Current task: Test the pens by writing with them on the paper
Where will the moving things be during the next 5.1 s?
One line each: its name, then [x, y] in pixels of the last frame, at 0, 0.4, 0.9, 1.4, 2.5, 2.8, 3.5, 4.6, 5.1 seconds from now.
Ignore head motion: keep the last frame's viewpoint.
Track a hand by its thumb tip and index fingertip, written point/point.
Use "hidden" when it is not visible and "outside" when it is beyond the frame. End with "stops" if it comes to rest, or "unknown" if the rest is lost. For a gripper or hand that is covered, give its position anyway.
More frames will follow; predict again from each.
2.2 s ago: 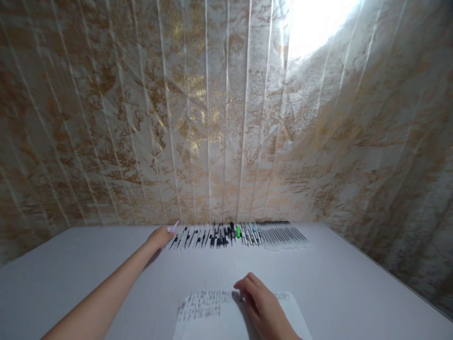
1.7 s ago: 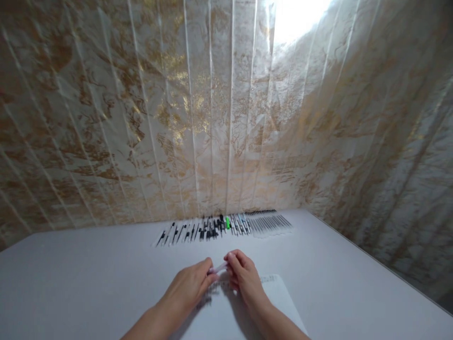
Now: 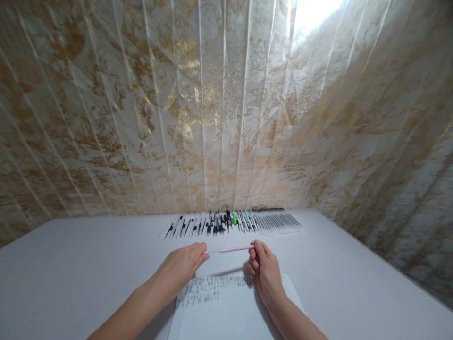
pink pen: [236, 249] [233, 251] [225, 253] [235, 240] [222, 247] [224, 249] [223, 251] [220, 252] [218, 253]
left hand: [205, 254]/[201, 264] [201, 255]/[196, 264] [205, 255]/[201, 263] [170, 213]/[170, 213] [202, 251]/[198, 243] [206, 247]/[201, 239] [204, 243]/[202, 236] [199, 242]/[201, 237] [200, 237]/[199, 239]
right hand: [257, 240]/[253, 247] [253, 240]/[249, 247] [246, 244]/[245, 258] [245, 246]/[245, 252] [238, 251]/[239, 254] [237, 251]/[239, 255] [235, 254]/[237, 257] stops

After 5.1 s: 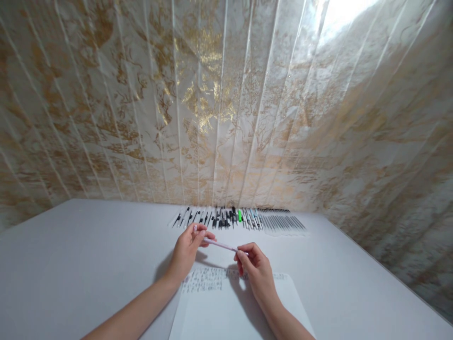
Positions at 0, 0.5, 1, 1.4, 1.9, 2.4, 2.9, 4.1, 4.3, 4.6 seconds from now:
pink pen: [224, 246] [227, 242] [225, 243] [228, 243] [231, 241] [271, 252] [252, 277] [247, 268] [247, 268] [256, 268]
left hand: [208, 229]/[206, 231] [202, 225]/[202, 226] [211, 233]/[210, 231] [212, 232]/[210, 231] [218, 238]/[215, 240] [215, 270]/[216, 272] [217, 268]/[217, 272] [215, 258]/[214, 264] stops
right hand: [239, 251]/[240, 254] [240, 248]/[241, 250] [242, 247]/[237, 263] [248, 244]/[244, 264] [252, 239]/[251, 251] [249, 249]/[245, 258] [230, 277]/[233, 284] [227, 272]/[231, 278] [227, 273]/[230, 278] [232, 267]/[235, 274]

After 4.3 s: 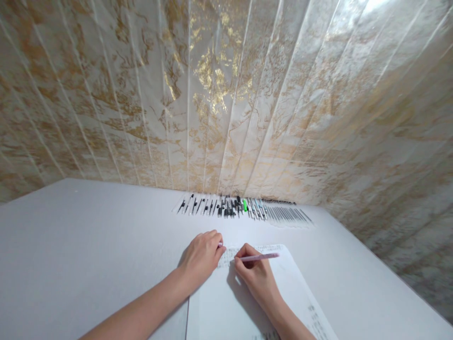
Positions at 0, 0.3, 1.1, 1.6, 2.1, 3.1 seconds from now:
pink pen: [258, 257] [266, 257] [265, 286] [264, 290] [257, 256] [279, 240]
left hand: [222, 245]/[221, 251] [222, 246]/[223, 248] [225, 224]/[244, 230] [242, 246]/[263, 253] [249, 246]/[276, 257] [240, 337]/[250, 303]
right hand: [236, 261]/[240, 266] [242, 255]/[245, 262] [246, 266]/[243, 269] [242, 271]/[237, 268] [248, 258]/[243, 265] [289, 246]/[285, 245]

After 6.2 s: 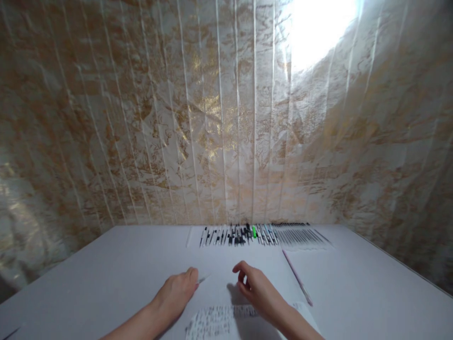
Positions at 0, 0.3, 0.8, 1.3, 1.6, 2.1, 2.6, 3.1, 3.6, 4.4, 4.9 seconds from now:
clear pen barrel: [200, 280] [225, 280] [223, 263] [223, 271] [200, 236] stops
thin black ink refill: hidden hidden [247, 254] [234, 267] hidden hidden hidden hidden hidden hidden hidden
clear plastic pen: [189, 237] [189, 237] [189, 237] [189, 237] [189, 237] [183, 237] [212, 251] [228, 269] [229, 273] [229, 277] [231, 282]
small black pen end cap: hidden hidden hidden hidden [205, 280] [223, 274] [241, 268] [238, 270] [238, 272] [237, 274] [237, 280]
left hand: [192, 282]/[194, 286] [218, 282]/[217, 284] [220, 271]/[218, 275] [227, 273]/[225, 280] [202, 239]/[204, 242] [190, 240]/[192, 243] [214, 251]/[218, 254] [229, 273]/[230, 279] [230, 278]/[232, 285] [230, 281]/[232, 292] [232, 287]/[234, 297]
right hand: [243, 287]/[232, 276] [238, 280]/[234, 281] [266, 243]/[266, 254] [246, 258]/[246, 269] [236, 277]/[228, 269] [217, 289]/[210, 289] [241, 270]/[244, 272] [240, 276]/[240, 277] [241, 278]/[239, 279] [239, 280]/[238, 283] [238, 279]/[241, 296]

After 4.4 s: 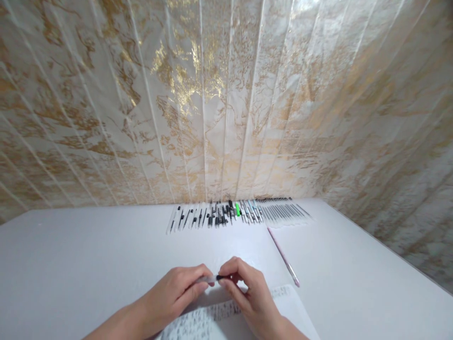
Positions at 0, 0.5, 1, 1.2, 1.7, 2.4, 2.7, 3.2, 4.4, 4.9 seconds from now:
clear plastic pen: [208, 280] [211, 287] [209, 279] [209, 280] [210, 279] [210, 282] [211, 286] [212, 285] outside [245, 333]
small black pen end cap: [220, 277] [220, 284] [219, 277] [220, 278] [219, 278] [218, 280] [219, 284] [219, 284] outside [264, 328]
left hand: [209, 283]/[212, 293] [212, 291]/[215, 298] [208, 282]/[212, 286] [208, 285]/[212, 289] [206, 282]/[211, 286] [207, 284]/[210, 290] [209, 285]/[211, 292] [207, 283]/[210, 289] [193, 309]/[210, 314] [194, 297]/[199, 322]
right hand: [223, 279]/[221, 283] [221, 279]/[225, 298] [221, 281]/[228, 296] [219, 281]/[226, 294] [220, 280]/[228, 295] [221, 279]/[228, 297] [222, 275]/[228, 293] [222, 271]/[231, 296] outside outside

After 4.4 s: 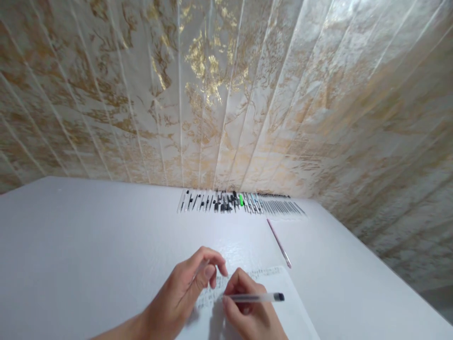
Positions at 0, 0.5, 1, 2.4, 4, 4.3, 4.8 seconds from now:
clear plastic pen: [253, 297] [242, 286] [252, 284] [245, 243] [283, 235] [282, 230] [282, 230]
small black pen end cap: [279, 297] [268, 288] [277, 279] [266, 241] hidden hidden hidden
left hand: [215, 264]/[226, 271] [210, 260]/[212, 279] [219, 266]/[215, 286] [217, 260]/[228, 249] [226, 266]/[226, 253] [185, 194]/[192, 190] [179, 198]/[186, 195]
right hand: [223, 298]/[230, 300] [220, 295]/[227, 304] [227, 285]/[236, 298] [230, 247]/[228, 255] [285, 243]/[284, 243] [285, 236]/[282, 235] [276, 236]/[273, 231]

